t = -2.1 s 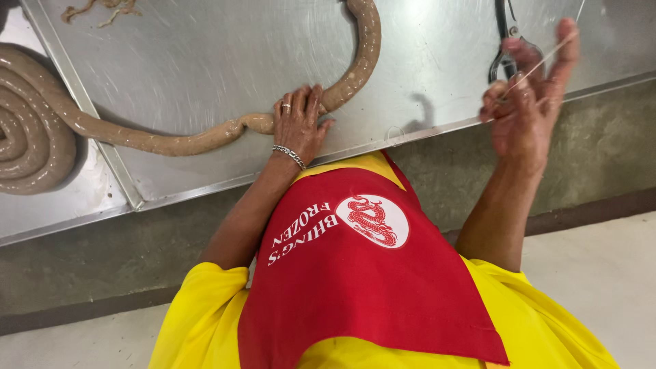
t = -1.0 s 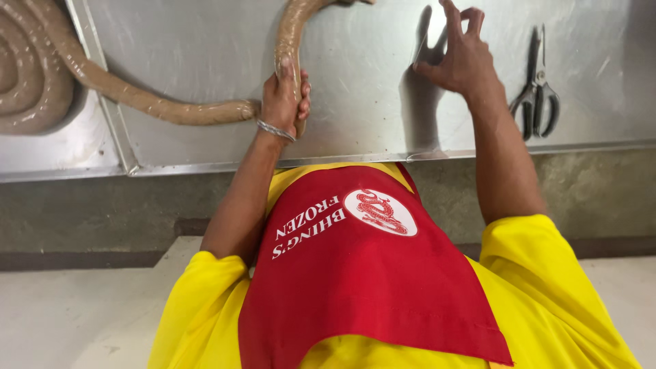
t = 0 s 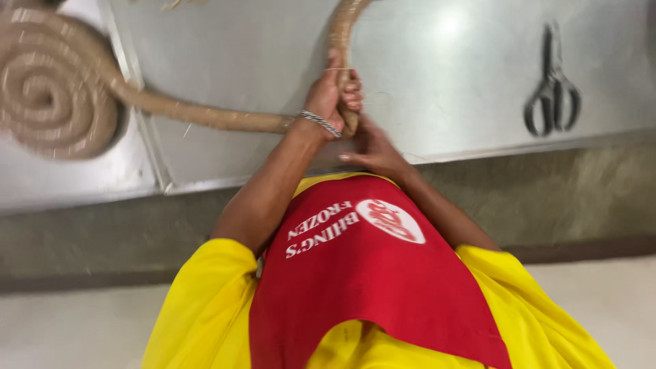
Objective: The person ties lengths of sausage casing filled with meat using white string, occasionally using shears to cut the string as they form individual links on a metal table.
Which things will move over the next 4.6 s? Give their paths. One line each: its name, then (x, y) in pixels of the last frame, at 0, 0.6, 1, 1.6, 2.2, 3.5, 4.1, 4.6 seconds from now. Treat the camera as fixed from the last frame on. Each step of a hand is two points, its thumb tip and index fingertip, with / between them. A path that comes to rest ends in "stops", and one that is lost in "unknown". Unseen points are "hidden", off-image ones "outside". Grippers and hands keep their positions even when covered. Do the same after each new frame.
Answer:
long tan sausage: (231, 120) (242, 112) (199, 101) (234, 107) (222, 119) (222, 140) (214, 130) (229, 119)
white string: (338, 69) (291, 20) (325, 86) (332, 87) (302, 127) (392, 133) (443, 148) (511, 70)
left hand: (329, 51)/(348, 78) outside (228, 39)/(260, 50) (263, 64)/(302, 74) (283, 71)/(289, 88) (279, 86)/(289, 104) (294, 97)/(297, 106) (299, 98)/(305, 103)
right hand: (344, 152)/(341, 122) (257, 116)/(267, 114) (274, 127)/(289, 118) (330, 103)/(334, 76) (329, 155)/(324, 152) (496, 165)/(499, 166) (532, 173)/(531, 175) (361, 13)/outside

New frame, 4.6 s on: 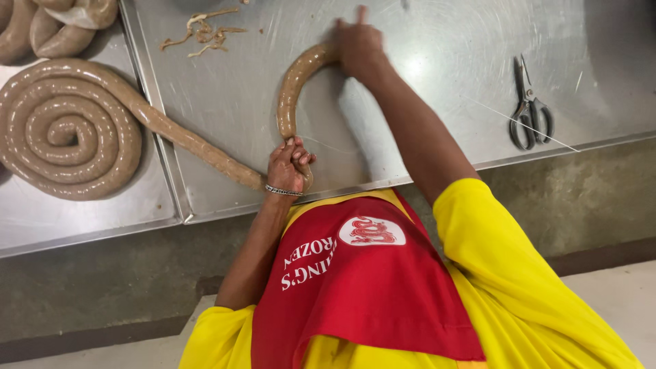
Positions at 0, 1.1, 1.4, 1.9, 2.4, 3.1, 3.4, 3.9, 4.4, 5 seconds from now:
white string: (482, 106) (485, 144) (420, 141) (384, 138) (389, 120) (373, 126) (328, 101) (352, 139) (374, 152) (343, 151)
left hand: (291, 140)/(297, 144) (299, 136)/(305, 145) (299, 135)/(306, 142) (300, 139)/(307, 144) (294, 138)/(301, 146) (302, 139)/(307, 149) (306, 146)/(312, 155) (300, 143)/(307, 150) (292, 139)/(295, 148) (309, 151)/(314, 164)
right hand: (343, 62)/(337, 34) (580, 134)/(586, 124) (372, 143)/(374, 117) (435, 127)/(431, 132) (445, 126)/(453, 133) (467, 113)/(464, 102) (362, 81)/(366, 52) (401, 143)/(392, 136) (505, 190)/(499, 187) (379, 85)/(381, 71)

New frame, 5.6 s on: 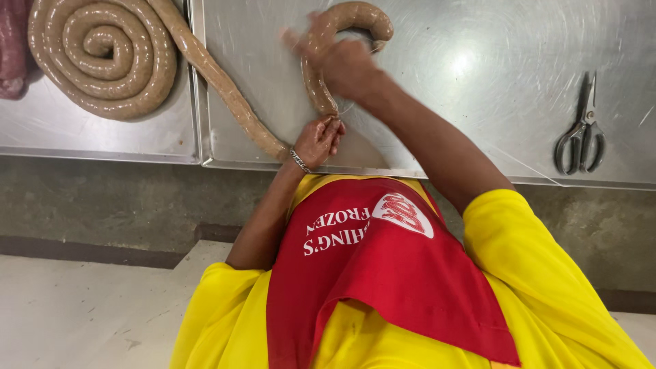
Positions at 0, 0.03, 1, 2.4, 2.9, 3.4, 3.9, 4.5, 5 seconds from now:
long tan sausage: (249, 122) (246, 120) (230, 125) (242, 134) (226, 124) (238, 135) (241, 122) (237, 117) (245, 124)
white string: (346, 109) (341, 112) (401, 142) (456, 161) (362, 162) (465, 177) (377, 160) (340, 162) (323, 157)
black-handled shears: (584, 127) (584, 127) (584, 127) (584, 127) (584, 127) (584, 127) (584, 127) (430, 128) (330, 123)
left hand: (336, 124)/(339, 136) (334, 124)/(337, 135) (311, 115)/(312, 109) (314, 106)/(331, 105) (299, 105)/(301, 103) (321, 116)/(305, 103) (304, 105)/(313, 114) (292, 116)/(294, 120) (296, 116)/(300, 120)
right hand: (331, 75)/(292, 47) (319, 86)/(280, 73) (500, 178)/(489, 169) (383, 185)/(353, 169) (478, 236)/(475, 236) (594, 226)/(584, 229) (562, 175)/(588, 163) (420, 154)/(442, 132) (350, 143)/(361, 119)

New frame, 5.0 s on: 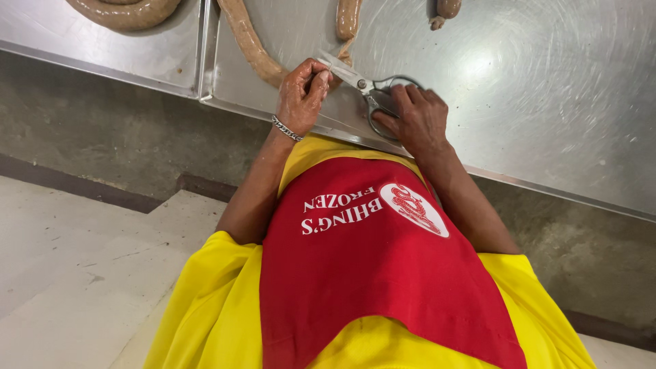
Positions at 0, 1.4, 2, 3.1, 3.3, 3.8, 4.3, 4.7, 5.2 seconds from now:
long tan sausage: (256, 57) (256, 57) (256, 57) (279, 60) (322, 55) (326, 56) (301, 82) (315, 83) (313, 79)
white string: (346, 127) (410, 95) (415, 119) hidden hidden (628, 215) (501, 180) hidden hidden
black-handled shears: (369, 90) outside stops
left hand: (328, 74)/(330, 79) (391, 104)/(395, 109) (403, 93)/(405, 99) (355, 111)/(352, 95) (406, 105)/(405, 89) (316, 79)/(305, 43) (342, 117)/(353, 101) (389, 107)/(383, 86) (396, 59)/(396, 79)
right hand: (377, 118)/(396, 94) (435, 103)/(417, 77) (434, 123)/(442, 118) outside/(484, 6) (574, 35)/(626, 1) outside (552, 150)/(611, 129) (575, 90)/(628, 44) (464, 20)/outside

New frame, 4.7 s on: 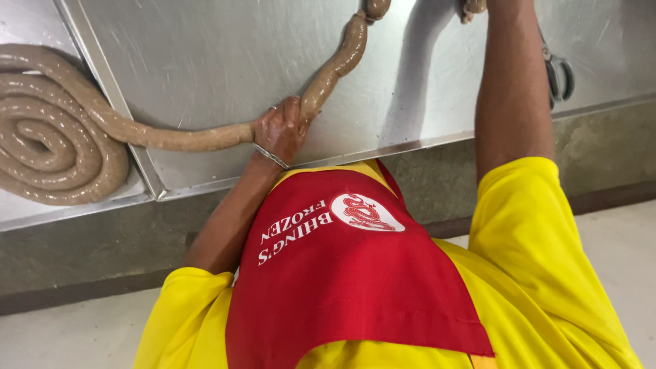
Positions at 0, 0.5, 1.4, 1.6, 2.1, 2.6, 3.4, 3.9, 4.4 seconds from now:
long tan sausage: (215, 137) (209, 136) (212, 144) (208, 144) (193, 135) (184, 143) (224, 176) (234, 142) (175, 129)
white string: hidden hidden (372, 104) (374, 109) (346, 68) (325, 87) (332, 73) (348, 106) (362, 104)
left hand: (312, 118)/(298, 101) (292, 76)/(303, 92) (311, 100)/(321, 115) (311, 98)/(322, 112) (266, 34)/(290, 57) (245, 28)/(270, 38) (224, 2)/(263, 21) (204, 25)/(245, 40) (213, 49)/(251, 67)
right hand: (486, 23)/outside (342, 11)/outside (310, 25)/(307, 47) (320, 23)/(316, 51) (369, 92)/(374, 70) (269, 123)/(272, 115) (265, 145)/(261, 141) (247, 102)/(254, 103) (277, 90)/(279, 59)

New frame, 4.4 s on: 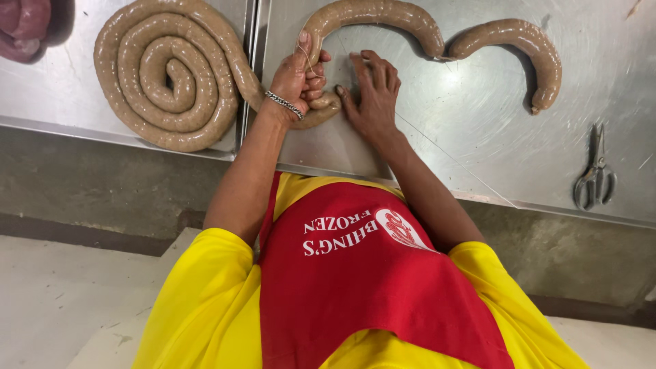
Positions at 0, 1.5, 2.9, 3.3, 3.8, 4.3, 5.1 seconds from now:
long tan sausage: (251, 90) (236, 106) (238, 95) (234, 106) (243, 105) (229, 105) (223, 110)
white string: (415, 127) (421, 140) (386, 61) (489, 162) (466, 193) (313, 94) (443, 149)
left hand: (301, 32)/(324, 61) (313, 59)/(308, 82) (310, 102)/(315, 113) (323, 115)/(319, 116) (345, 104)/(344, 105) (332, 104)/(329, 104) (302, 79)/(298, 94)
right hand: (341, 89)/(355, 63) (522, 207)/(517, 216) (334, 104)/(282, 86) (263, 69)/(265, 20) (339, 144)/(334, 102) (235, 173)/(243, 152) (557, 193)/(556, 190)

